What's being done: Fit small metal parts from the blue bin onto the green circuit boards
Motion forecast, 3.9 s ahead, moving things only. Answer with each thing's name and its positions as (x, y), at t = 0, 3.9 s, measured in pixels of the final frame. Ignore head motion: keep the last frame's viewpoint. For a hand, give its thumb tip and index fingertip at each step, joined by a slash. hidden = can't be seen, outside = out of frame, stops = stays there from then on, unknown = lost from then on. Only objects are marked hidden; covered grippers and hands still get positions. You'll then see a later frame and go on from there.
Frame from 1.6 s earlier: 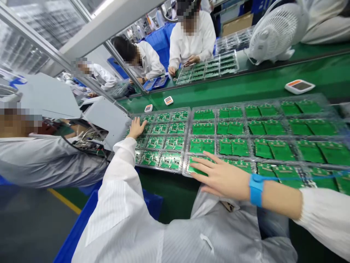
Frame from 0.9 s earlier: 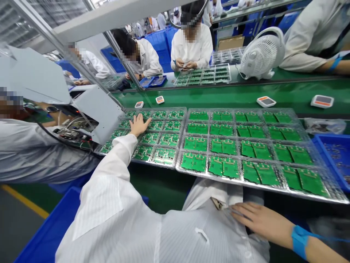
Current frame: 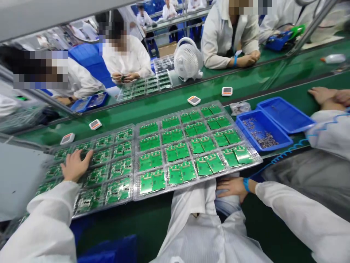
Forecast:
left hand: (93, 150)/(85, 145) (179, 213)/(184, 209)
right hand: (228, 191)/(219, 196) (223, 210)/(211, 205)

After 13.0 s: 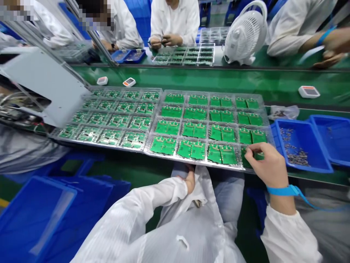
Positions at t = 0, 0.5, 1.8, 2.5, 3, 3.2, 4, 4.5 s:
green circuit board: (158, 145) (158, 145) (157, 143) (149, 141) (196, 83) (196, 91) stops
small metal part: (246, 148) (245, 149) (246, 150) (244, 150) (208, 87) (204, 89) (201, 92) (203, 88)
right hand: (249, 150)/(250, 152) (247, 151)/(248, 153) (250, 153)/(247, 148) (245, 153)/(247, 154) (203, 90)/(210, 88) (201, 89)/(207, 89) (196, 92)/(201, 90) (201, 86)/(205, 88)

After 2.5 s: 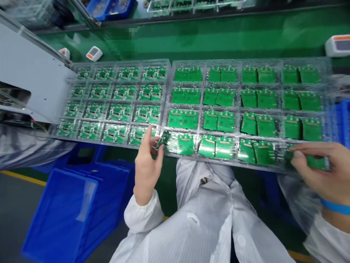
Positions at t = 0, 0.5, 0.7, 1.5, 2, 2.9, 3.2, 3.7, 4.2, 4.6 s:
green circuit board: (162, 140) (221, 48) (219, 62) (217, 65) (216, 62) (220, 63) stops
small metal part: (289, 149) (243, 53) (234, 58) (228, 63) (233, 56) (229, 62) (226, 66) (223, 69) (227, 63) (228, 62)
left hand: (162, 147)/(152, 127) (222, 54)/(217, 52) (227, 61)/(219, 62) (227, 68)/(219, 61) (225, 65)/(215, 55) (225, 66)/(225, 51) (227, 66)/(222, 66) (227, 63)/(221, 66) (224, 64)/(225, 47) (227, 66)/(224, 53)
right hand: (291, 153)/(296, 156) (234, 60)/(247, 56) (228, 59)/(239, 57) (223, 64)/(229, 59) (231, 52)/(234, 56) (224, 62)/(229, 65) (223, 67)/(224, 70) (220, 69)/(222, 69) (223, 62)/(225, 67) (224, 60)/(227, 67)

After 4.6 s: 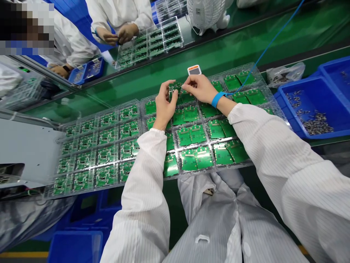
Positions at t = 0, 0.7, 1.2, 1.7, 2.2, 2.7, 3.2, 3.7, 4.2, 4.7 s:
left hand: (178, 92)/(175, 82) (179, 90)/(181, 81) (181, 91)/(182, 81) (181, 88)/(182, 81) (180, 86)/(181, 81) (180, 86)/(180, 86) (180, 87)/(182, 85) (181, 88)/(182, 85) (175, 86)/(175, 83) (177, 89)/(178, 86)
right hand: (177, 87)/(184, 89) (177, 90)/(184, 92) (177, 90)/(186, 92) (180, 88)/(184, 87) (180, 91)/(183, 87) (180, 91)/(181, 89) (180, 92)/(182, 90) (181, 92)/(182, 89) (180, 90)/(178, 83) (180, 90)/(178, 87)

